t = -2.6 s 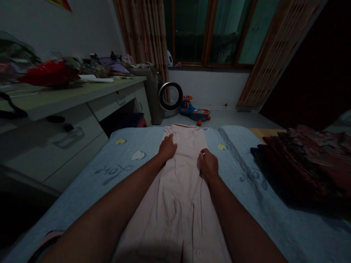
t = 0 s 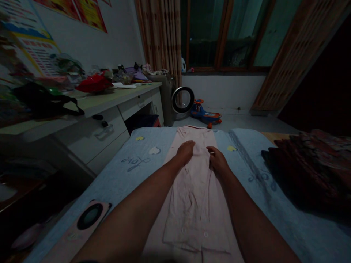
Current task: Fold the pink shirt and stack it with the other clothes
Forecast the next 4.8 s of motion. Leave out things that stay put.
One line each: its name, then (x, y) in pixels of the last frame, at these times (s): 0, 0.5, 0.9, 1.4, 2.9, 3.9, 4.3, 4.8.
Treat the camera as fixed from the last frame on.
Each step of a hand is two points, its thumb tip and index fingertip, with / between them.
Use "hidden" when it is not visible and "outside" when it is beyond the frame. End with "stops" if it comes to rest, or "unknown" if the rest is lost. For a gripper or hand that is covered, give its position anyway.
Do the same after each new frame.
left hand: (190, 150)/(195, 143) (198, 145)/(195, 140) (199, 146)/(194, 140) (197, 145)/(194, 139) (181, 167)/(185, 158) (182, 168)/(188, 161) (181, 178)/(186, 165) (183, 175)/(185, 171)
right hand: (211, 157)/(206, 148) (209, 156)/(204, 153) (214, 153)/(209, 149) (192, 162)/(196, 152) (195, 161)/(200, 152) (188, 173)/(188, 163) (194, 172)/(200, 161) (191, 176)/(191, 164)

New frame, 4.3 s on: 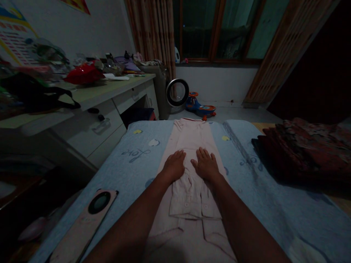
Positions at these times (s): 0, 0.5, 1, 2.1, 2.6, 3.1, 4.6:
left hand: (181, 166)/(185, 154) (183, 163)/(184, 159) (179, 163)/(181, 163) (193, 168)/(196, 161) (178, 159)/(183, 154) (180, 155)/(182, 151) (193, 172)/(201, 163)
right hand: (193, 160)/(197, 151) (190, 163)/(190, 153) (202, 156)/(206, 150) (206, 155)/(207, 148) (201, 160)/(199, 155) (207, 161)/(208, 154) (216, 162)/(217, 161)

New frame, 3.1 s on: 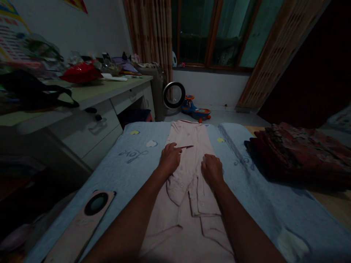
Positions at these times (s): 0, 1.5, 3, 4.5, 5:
left hand: (178, 155)/(180, 152) (191, 172)/(198, 164) (204, 174)/(193, 157) stops
right hand: (204, 162)/(204, 155) (212, 163)/(213, 162) (196, 153)/(200, 146) (195, 137)/(199, 133) (189, 135)/(192, 132)

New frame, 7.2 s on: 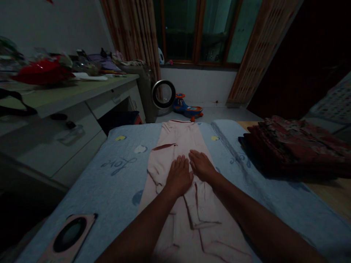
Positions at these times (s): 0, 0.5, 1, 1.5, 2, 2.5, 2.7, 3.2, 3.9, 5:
left hand: (192, 172)/(188, 160) (198, 176)/(187, 160) (193, 172)/(189, 160) (193, 173)/(188, 160) (194, 173)/(188, 160) (199, 177)/(187, 160) (194, 173)/(189, 160) (193, 174)/(188, 160) stops
right hand: (191, 161)/(188, 153) (198, 161)/(198, 151) (196, 162)/(192, 152) (200, 165)/(203, 155) (187, 155)/(189, 146) (200, 156)/(202, 147) (195, 165)/(193, 154) (209, 173)/(208, 163) (206, 176)/(203, 165) (203, 170)/(198, 166)

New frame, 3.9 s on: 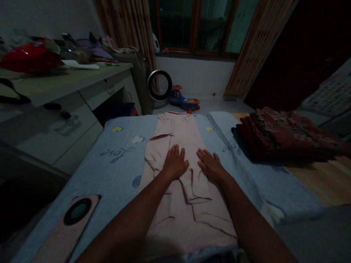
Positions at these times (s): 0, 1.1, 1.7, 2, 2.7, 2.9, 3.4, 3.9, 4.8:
right hand: (200, 162)/(197, 153) (196, 157)/(192, 154) (194, 161)/(190, 158) (194, 158)/(188, 153) (196, 159)/(191, 153) (192, 162)/(184, 157) (195, 160)/(190, 154) (198, 159)/(194, 152) (196, 160)/(192, 152)

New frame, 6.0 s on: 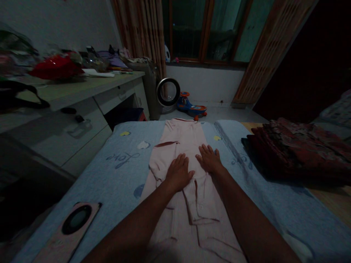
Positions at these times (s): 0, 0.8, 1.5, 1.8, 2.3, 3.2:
pink shirt: (184, 180) (184, 183) (185, 183) (185, 183) (186, 186) (181, 187)
left hand: (193, 171)/(188, 159) (189, 170)/(191, 162) (190, 170)/(191, 164) (189, 169)/(192, 163) (167, 164)/(168, 159) (170, 182)/(173, 162)
right hand: (197, 156)/(199, 148) (204, 171)/(202, 161) (197, 175)/(191, 171) (202, 174)/(197, 173) (197, 178)/(192, 175) (178, 183)/(175, 164)

